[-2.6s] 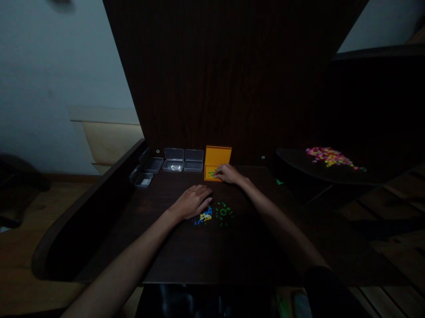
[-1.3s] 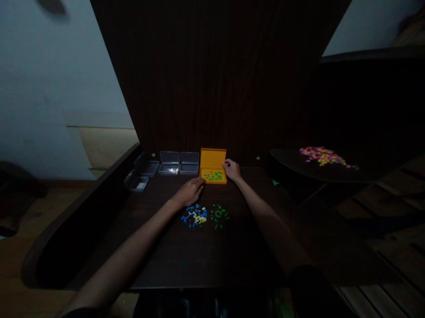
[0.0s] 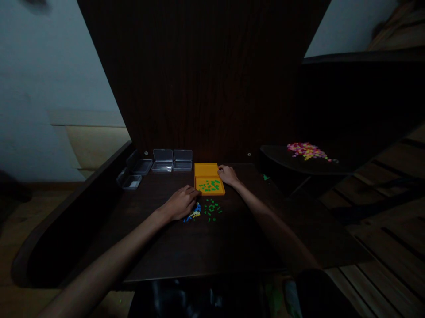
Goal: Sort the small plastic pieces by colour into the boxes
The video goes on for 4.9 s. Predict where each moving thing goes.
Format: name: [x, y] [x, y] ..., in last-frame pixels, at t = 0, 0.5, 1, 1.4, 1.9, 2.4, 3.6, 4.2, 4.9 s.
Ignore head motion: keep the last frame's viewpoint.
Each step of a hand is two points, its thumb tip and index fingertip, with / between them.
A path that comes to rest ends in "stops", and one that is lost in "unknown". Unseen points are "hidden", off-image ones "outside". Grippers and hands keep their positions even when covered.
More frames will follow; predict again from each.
left hand: [196, 199]/[202, 196] [200, 200]/[205, 198] [203, 202]/[205, 205] [203, 202]/[207, 203] [203, 202]/[208, 203] [204, 202]/[207, 202] [197, 182]/[198, 184] [197, 181]/[200, 184] [197, 179]/[203, 180]
right hand: [219, 172]/[215, 170] [221, 176]/[219, 175] [217, 205]/[211, 203] [220, 204]/[215, 204] [219, 205]/[216, 204] [223, 206]/[218, 205] [219, 203]/[216, 202] [221, 205]/[220, 203] [221, 207]/[219, 202]

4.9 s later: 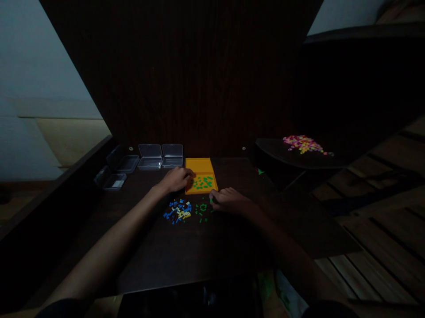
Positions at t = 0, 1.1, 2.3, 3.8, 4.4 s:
left hand: [188, 177]/[194, 177] [184, 190]/[187, 191] [197, 206]/[200, 208] [182, 224]/[186, 225] [185, 218]/[190, 222]
right hand: [213, 205]/[212, 200] [196, 181]/[196, 177] [210, 207]/[205, 205] [209, 203]/[205, 200] [205, 201]/[204, 200]

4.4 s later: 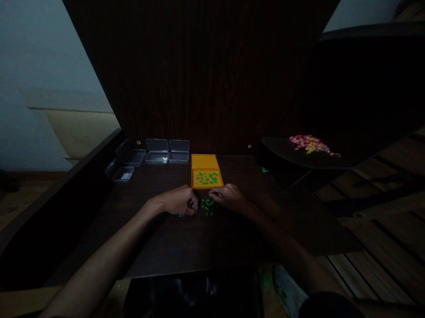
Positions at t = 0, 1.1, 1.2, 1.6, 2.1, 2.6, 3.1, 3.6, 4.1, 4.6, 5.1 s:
left hand: [191, 211]/[196, 215] [195, 177]/[196, 180] [195, 179]/[197, 182] [194, 181]/[196, 185] [189, 177]/[195, 177] [190, 180]/[195, 179] [193, 184]/[197, 183] [190, 183]/[195, 181] [197, 199]/[203, 200] [198, 202]/[202, 204] [200, 203]/[202, 205]
right hand: [211, 196]/[209, 195] [220, 183]/[218, 184] [220, 182]/[218, 183] [218, 181]/[217, 182] [220, 183]/[217, 181] [221, 182]/[217, 180] [213, 201]/[207, 198] [213, 203]/[208, 200] [215, 202]/[212, 201] [214, 202]/[208, 200] [213, 203]/[208, 202]

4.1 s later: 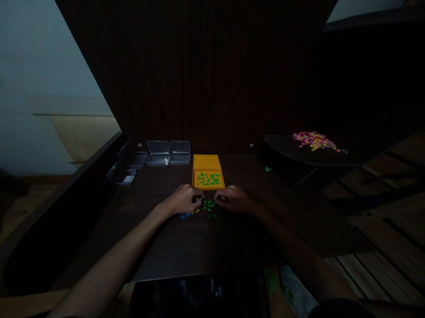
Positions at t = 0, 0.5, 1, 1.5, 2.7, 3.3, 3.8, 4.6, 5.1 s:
pinch of small green plastic pieces: hidden hidden hidden hidden hidden hidden hidden [214, 203] [219, 189]
right hand: [218, 203]/[214, 202] [216, 203]/[211, 201] [215, 204]/[211, 203] [215, 204]/[215, 204] [214, 206]/[212, 205] [215, 207]/[212, 205] [216, 208]/[214, 205] [216, 207]/[214, 204] [219, 193]/[219, 192]

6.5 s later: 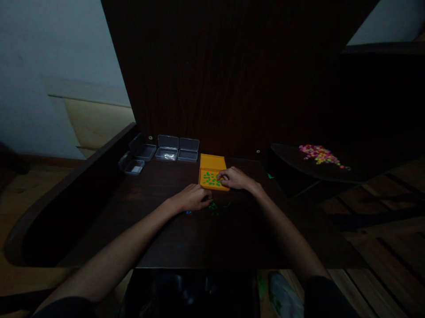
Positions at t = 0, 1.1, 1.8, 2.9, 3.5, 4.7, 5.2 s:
left hand: [209, 201]/[209, 203] [201, 181]/[201, 182] [201, 177]/[204, 179] [212, 216]/[215, 204] [213, 215]/[215, 204] [212, 209]/[215, 198] [210, 208]/[214, 199]
right hand: [222, 182]/[217, 181] [228, 188]/[225, 188] [230, 205]/[227, 205] [228, 206]/[225, 205] [227, 206]/[224, 205] [224, 178]/[222, 178] [225, 180]/[222, 176]

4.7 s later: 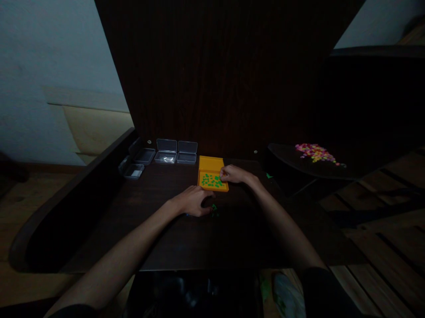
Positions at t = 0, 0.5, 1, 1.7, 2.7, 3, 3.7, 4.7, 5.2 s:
left hand: [212, 209]/[214, 199] [210, 209]/[214, 200] [208, 208]/[213, 200] [210, 216]/[211, 204] [207, 209]/[210, 208] stops
right hand: [223, 179]/[221, 179] [224, 181]/[221, 177] [226, 179]/[221, 182] [223, 192]/[219, 192] [217, 212]/[215, 208] [216, 211]/[215, 209] [218, 208]/[217, 207] [219, 207]/[213, 206] [219, 207]/[218, 206]

